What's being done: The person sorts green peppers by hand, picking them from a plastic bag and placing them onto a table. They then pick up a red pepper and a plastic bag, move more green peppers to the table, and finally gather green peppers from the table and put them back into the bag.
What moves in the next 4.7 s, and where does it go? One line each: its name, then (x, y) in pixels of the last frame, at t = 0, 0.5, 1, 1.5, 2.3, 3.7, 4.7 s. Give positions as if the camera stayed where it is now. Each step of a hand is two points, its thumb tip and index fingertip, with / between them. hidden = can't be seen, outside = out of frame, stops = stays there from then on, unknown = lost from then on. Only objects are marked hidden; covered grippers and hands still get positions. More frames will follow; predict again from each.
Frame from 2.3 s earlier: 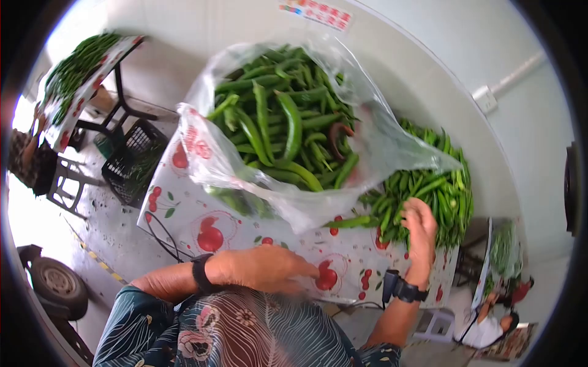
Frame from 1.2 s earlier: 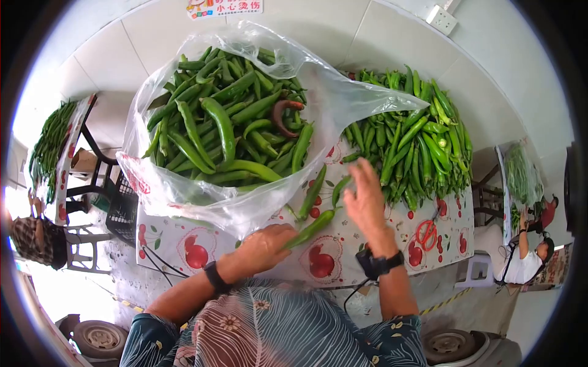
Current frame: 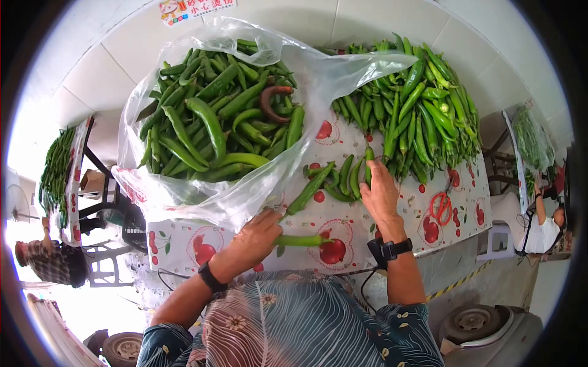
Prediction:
thick light green pepper: (300, 240) (280, 249) (263, 230) (277, 215) (291, 219) (312, 184) (118, 92)
pointed green pepper: (369, 165) (356, 166) stops
bunch of small green peppers: (342, 180) (324, 182) (326, 198) (328, 197) (344, 206) (360, 203) (167, 124)
left hand: (270, 244)/(279, 232) (259, 257)/(262, 243) (250, 250)/(250, 235) (262, 233)/(260, 214) (274, 232)/(273, 216) (322, 229)/(332, 193) (152, 128)/(186, 101)
right hand: (366, 184)/(370, 163) (330, 196)/(328, 172) (335, 201)/(343, 180) (337, 215)/(333, 195) (354, 220)/(362, 188) (352, 211)/(386, 167) (334, 206)/(334, 185)

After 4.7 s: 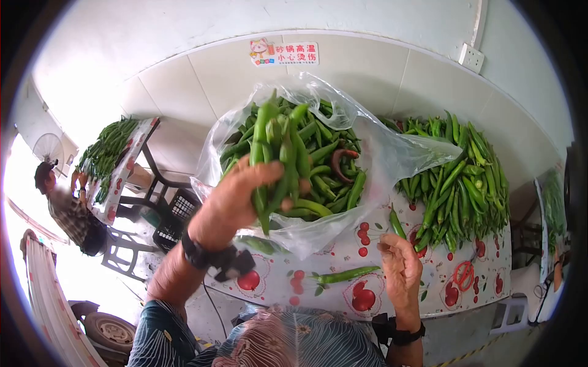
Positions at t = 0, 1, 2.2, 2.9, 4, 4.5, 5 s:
pointed green pepper: (397, 223) (397, 223) (397, 223) (397, 223) (341, 251) (348, 244) (346, 245)
bunch of small green peppers: (287, 165) (269, 121) (261, 125) (261, 125) hidden hidden hidden
left hand: (276, 164)/(299, 151) (254, 127)/(261, 115) (266, 102)/(265, 95) (339, 298)/(358, 279) (329, 274)/(326, 261) (336, 268)/(332, 258) (334, 267)/(334, 255)
right hand: (383, 255)/(385, 239) (394, 264)/(396, 257) (396, 264)/(397, 257) (393, 264)/(395, 256) (392, 205)/(398, 191) (382, 165)/(388, 154) (384, 183)/(391, 173)

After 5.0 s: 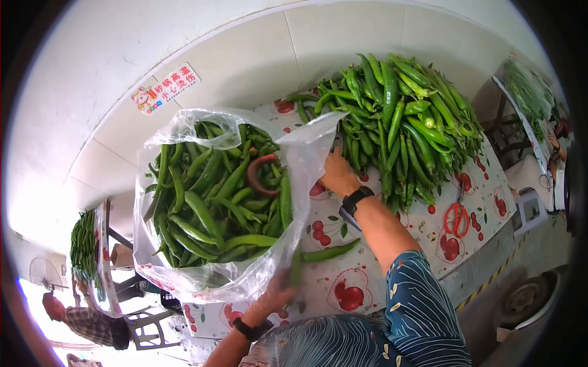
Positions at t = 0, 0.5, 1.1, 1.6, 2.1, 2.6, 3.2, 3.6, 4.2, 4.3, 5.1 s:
long green pepper: (329, 252) (329, 252) (329, 252) (319, 261) (321, 271) (326, 291) (322, 292) (318, 294) (316, 294) (315, 292) (103, 288)
pointed green pepper: (296, 266) (296, 267) (295, 266) (293, 268) (308, 280) (333, 288) (326, 302) (320, 305) (316, 309) (314, 307) (74, 312)
green pepper: hidden hidden (319, 261) (319, 261) (319, 265) (317, 265) (328, 232) hidden hidden hidden hidden
long green pepper: hidden (327, 242) (314, 281) (314, 281) (314, 281) (327, 274) (325, 260) (325, 260) (338, 252) (341, 253) (334, 269)
left hand: (299, 288)/(296, 272) (295, 290)/(291, 278) (292, 288)/(289, 274) (293, 288)/(288, 271) (298, 298)/(296, 284) (307, 285)/(314, 270) (307, 291)/(317, 273) (306, 297)/(315, 276) (303, 296)/(315, 279) (303, 296)/(313, 279) (117, 316)/(114, 262)
right hand: (318, 170)/(322, 156) (339, 234)/(334, 211) (364, 250)/(374, 221) (330, 277)/(326, 262) (344, 269)/(343, 256) (346, 272)/(349, 251) (373, 230)/(377, 206) (331, 257)/(332, 238) (347, 272)/(346, 258) (351, 275)/(348, 261) (340, 294)/(331, 284)

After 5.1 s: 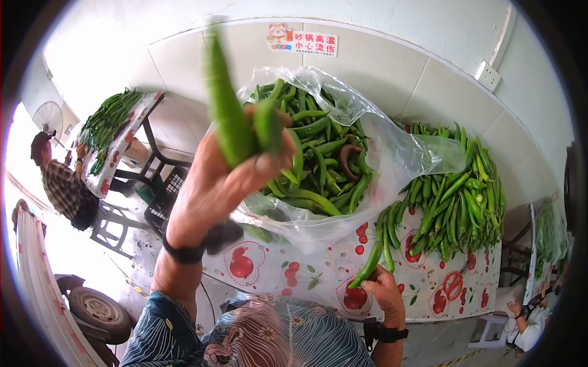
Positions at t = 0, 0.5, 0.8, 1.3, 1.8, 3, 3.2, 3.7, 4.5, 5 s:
pointed green pepper: (228, 106) (317, 167) (362, 235) (305, 144) (271, 130) (266, 144) stops
long green pepper: (369, 262) (371, 260) (379, 239) (333, 156) (300, 118) stops
curved green pepper: (392, 225) (392, 225) (392, 225) (392, 225) (392, 225) (378, 222) (385, 227) (393, 252) (349, 179) (348, 189)
slender green pepper: (387, 248) (387, 248) (387, 248) (387, 248) (387, 248) (371, 234) (382, 241) (410, 259) (385, 206) (382, 205)
left hand: (281, 162)/(287, 119) (319, 219)/(323, 195) (349, 270)/(361, 224) (313, 190)/(317, 149) (278, 175)/(283, 151) (276, 180)/(281, 163) (274, 180)/(281, 160) (308, 244)/(323, 224) (310, 257)/(318, 244) (309, 258)/(313, 252)
right hand: (365, 284)/(360, 273) (369, 287)/(363, 271) (354, 257)/(358, 239) (369, 259)/(369, 251) (377, 256)/(378, 249) (369, 253)/(377, 235) (383, 258)/(388, 243) (418, 260)/(414, 254) (400, 201)/(389, 189) (384, 211)/(383, 185)

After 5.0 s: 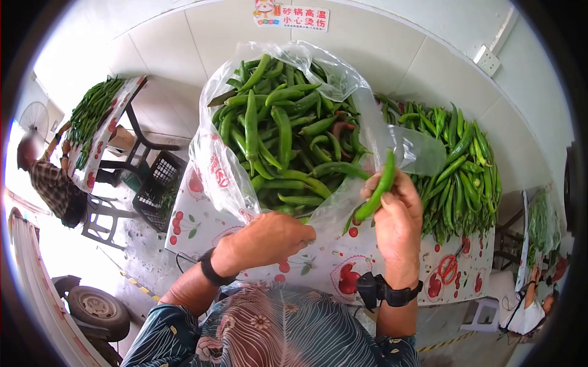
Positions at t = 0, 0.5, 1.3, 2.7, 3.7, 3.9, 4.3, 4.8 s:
clear plastic bag of green peppers: (285, 136) (287, 139) (294, 136) (288, 133) (271, 135) (281, 133) (282, 128) (289, 133)
slender green pepper: (379, 188) (283, 183) (283, 183) (283, 183) (283, 183) (283, 183) (283, 183) hidden
small curved green pepper: (350, 220) (350, 220) (384, 196) (379, 195) hidden hidden hidden hidden
left hand: (301, 246)/(306, 239) (289, 222)/(297, 215) (279, 221)/(283, 215) (304, 246)/(307, 239) (293, 246)/(294, 235) (293, 231)/(296, 218) (295, 232)/(300, 214) (288, 205)/(292, 187)
right hand: (383, 195)/(382, 167) (366, 211)/(360, 200) (375, 210)/(385, 193) (380, 202)/(383, 185) (371, 195)/(370, 197) (384, 188)/(384, 182) (417, 141)/(408, 143) (379, 130)/(373, 127)

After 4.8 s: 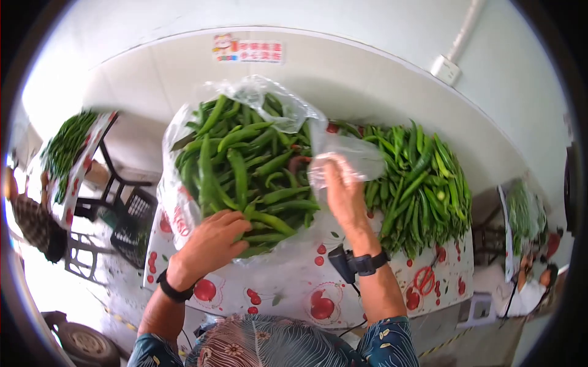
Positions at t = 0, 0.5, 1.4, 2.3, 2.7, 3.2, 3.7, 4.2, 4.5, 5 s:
small dark green pepper: hidden (358, 142) (345, 135) (342, 182) (343, 193) (343, 193) (343, 193) hidden hidden hidden
small dark green pepper: hidden (364, 147) (356, 137) (359, 182) (361, 189) (361, 189) (361, 189) hidden hidden hidden
handful of green peppers: hidden (376, 189) (376, 189) (376, 189) (376, 180) (373, 180) (362, 182) (345, 185) stops
right hand: (327, 164)/(322, 161) (329, 216)/(330, 198) (337, 161)/(341, 149) (335, 214)/(340, 203) (371, 192)/(382, 173) (366, 196)/(380, 173) (358, 203)/(368, 179) (352, 197)/(361, 181) (354, 166)/(367, 150) (354, 175)/(348, 163)

